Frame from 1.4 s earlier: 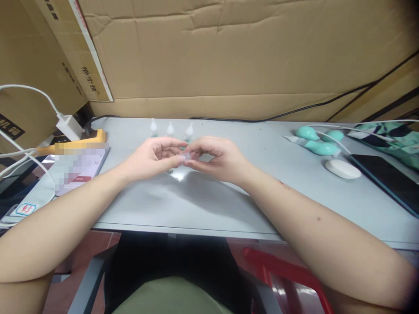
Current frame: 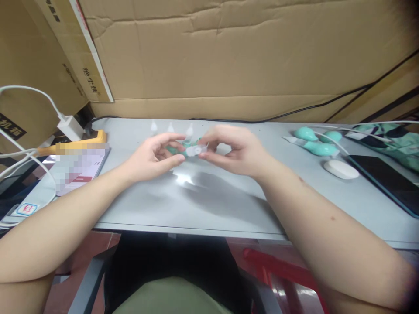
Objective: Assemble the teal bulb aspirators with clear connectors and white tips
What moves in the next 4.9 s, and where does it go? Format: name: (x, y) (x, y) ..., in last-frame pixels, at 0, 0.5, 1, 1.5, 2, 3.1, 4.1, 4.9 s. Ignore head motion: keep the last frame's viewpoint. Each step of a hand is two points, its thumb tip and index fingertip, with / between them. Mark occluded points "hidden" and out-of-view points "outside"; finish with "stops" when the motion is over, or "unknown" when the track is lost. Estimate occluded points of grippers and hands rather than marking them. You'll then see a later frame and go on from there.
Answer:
teal bulb: (198, 143) (197, 145) (188, 157) (175, 150) (175, 149) (172, 158) (172, 156) (173, 160)
clear connector: (194, 151) (194, 157) (192, 166) (184, 169) (193, 183) (194, 157) (189, 152) (188, 158)
left hand: (187, 158)/(186, 140) (179, 163)/(181, 161) (185, 167)/(186, 153) (181, 159)/(182, 151) (178, 158)/(182, 150) (183, 163)/(182, 161) (184, 158)/(183, 157) (181, 164)/(179, 162)
right hand: (197, 157)/(198, 151) (196, 161)/(199, 156) (195, 169)/(195, 165) (190, 173)/(188, 166) (196, 184)/(194, 181) (193, 166)/(197, 157) (186, 161)/(201, 153) (186, 165)/(195, 160)

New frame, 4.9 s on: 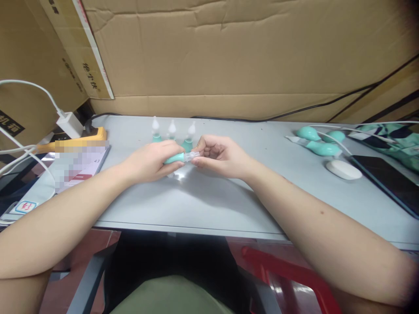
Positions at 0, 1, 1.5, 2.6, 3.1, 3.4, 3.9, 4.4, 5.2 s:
teal bulb: (174, 159) (171, 154) (161, 149) (165, 151) (166, 153) stops
clear connector: (191, 156) (187, 152) (179, 145) (179, 149) (181, 150) stops
white tip: (170, 175) (170, 175) (170, 172) (195, 157) (191, 149) (190, 151) stops
left hand: (183, 162)/(180, 160) (182, 159)/(180, 155) (178, 151)/(179, 146) (181, 154)/(180, 152) (183, 156)/(183, 153) (184, 157)/(183, 154) (184, 156)/(182, 154) (184, 156)/(185, 155) (184, 156)/(186, 157)
right hand: (189, 164)/(197, 159) (182, 163)/(192, 155) (176, 177)/(170, 179) (196, 162)/(197, 154) (189, 157)/(190, 147) (188, 156)/(187, 149) (189, 155)/(188, 153) (191, 155)/(189, 156) (193, 156)/(192, 155)

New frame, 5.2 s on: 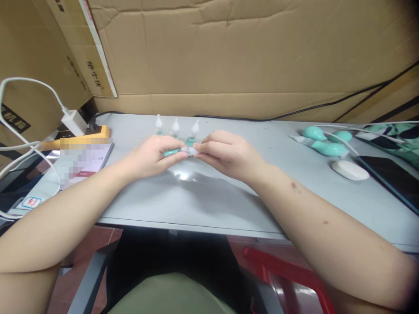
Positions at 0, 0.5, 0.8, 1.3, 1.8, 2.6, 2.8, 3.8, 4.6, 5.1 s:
teal bulb: (170, 153) (170, 154) (171, 155) hidden hidden (211, 152) (207, 148) stops
clear connector: (185, 150) (186, 152) (186, 153) hidden hidden (216, 139) (210, 137) (212, 136) (212, 136) (210, 140)
white tip: (192, 151) (193, 153) (194, 153) (193, 151) (193, 155) (221, 129) (214, 129) (217, 129) (217, 129) (214, 133)
left hand: (187, 154)/(189, 155) (188, 157)/(190, 158) (187, 157)/(189, 157) (191, 156)/(185, 150) (191, 157)/(185, 152) (177, 141)/(179, 137) (170, 130)/(171, 132) (150, 108)/(154, 111) (162, 131)/(156, 113) (175, 146)/(171, 130)
right hand: (196, 154)/(195, 153) (196, 156)/(193, 154) (194, 157)/(193, 155) (192, 154)/(197, 162) (191, 158)/(200, 168) (218, 126)/(233, 140) (214, 128)/(221, 139) (262, 88)/(231, 116) (241, 95)/(225, 120) (195, 151)/(196, 143)

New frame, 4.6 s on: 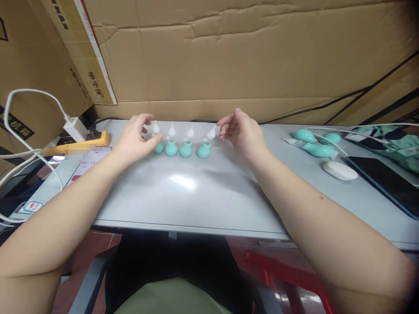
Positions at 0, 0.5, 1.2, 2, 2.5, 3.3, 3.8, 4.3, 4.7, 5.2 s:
teal bulb: (204, 151) (203, 150) (200, 148) (199, 149) (199, 148) (197, 144) stops
teal bulb: (159, 147) (161, 145) (164, 147) (162, 145) (175, 154) (166, 139) (164, 149) stops
clear connector: (157, 135) (162, 138) (165, 143) (160, 137) (188, 148) (200, 130) (185, 158) (177, 150) (173, 145) (166, 136)
white tip: (156, 128) (162, 131) (165, 137) (159, 130) (196, 148) (208, 131) (195, 137) (184, 142) (177, 146) (171, 156)
teal aspirator with white tip: (172, 143) (172, 142) (177, 143) (174, 135) stops
teal aspirator with white tip: (187, 144) (187, 144) (187, 143) (190, 129) stops
left hand: (160, 136)/(154, 119) (172, 150)/(168, 135) (178, 148)/(176, 141) (169, 149)/(163, 136) (183, 155)/(179, 154) (174, 139)/(172, 143) (169, 149)/(169, 146) (177, 152)/(179, 144) (177, 151)/(172, 158) (171, 136)/(170, 137)
right hand: (232, 102)/(219, 125) (192, 155)/(193, 147) (188, 149)/(189, 145) (193, 142)/(204, 122) (177, 149)/(182, 146) (206, 124)/(205, 132) (184, 154)/(187, 155) (178, 147)/(181, 148) (170, 147)/(180, 145) (167, 170)/(170, 168)

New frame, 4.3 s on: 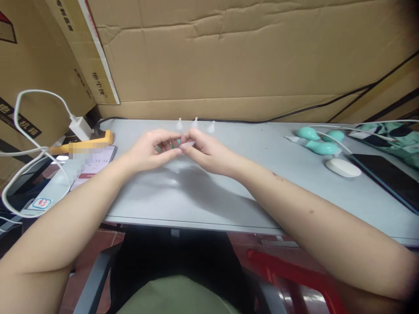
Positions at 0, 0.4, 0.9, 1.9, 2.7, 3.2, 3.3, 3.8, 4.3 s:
clear connector: (181, 148) (177, 144) (171, 135) (172, 143) (173, 145) stops
white tip: (188, 140) (181, 144) (175, 154) (166, 170) stops
left hand: (181, 150)/(182, 142) (180, 149)/(176, 156) (175, 135)/(173, 136) (180, 149)/(176, 147) (181, 152)/(176, 147) (182, 154)/(177, 149) (182, 154)/(177, 150) (182, 154)/(179, 146) (184, 153)/(178, 147)
right hand: (181, 146)/(184, 147) (174, 145)/(183, 144) (171, 168)/(173, 166) (176, 146)/(179, 148) stops

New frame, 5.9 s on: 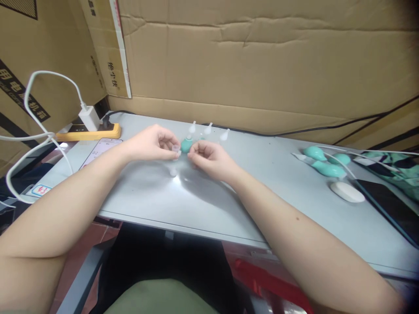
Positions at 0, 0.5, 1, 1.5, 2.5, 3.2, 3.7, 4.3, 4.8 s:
clear connector: (177, 154) (173, 159) (171, 158) hidden hidden (171, 162) stops
white tip: (173, 171) (173, 171) (173, 173) (188, 154) (185, 149) (188, 147) (190, 144) stops
left hand: (179, 159)/(178, 153) (170, 163)/(171, 161) (167, 161)/(170, 157) (189, 159)/(186, 157) (187, 150)/(181, 155) (194, 152)/(187, 154) (196, 147)/(189, 150) stops
right hand: (186, 156)/(192, 158) (188, 162)/(186, 163) (176, 172)/(175, 172) (182, 149)/(189, 150) (183, 141)/(185, 146) (191, 141)/(192, 148) (191, 141)/(193, 145) (192, 142)/(193, 147) (189, 141)/(188, 143)

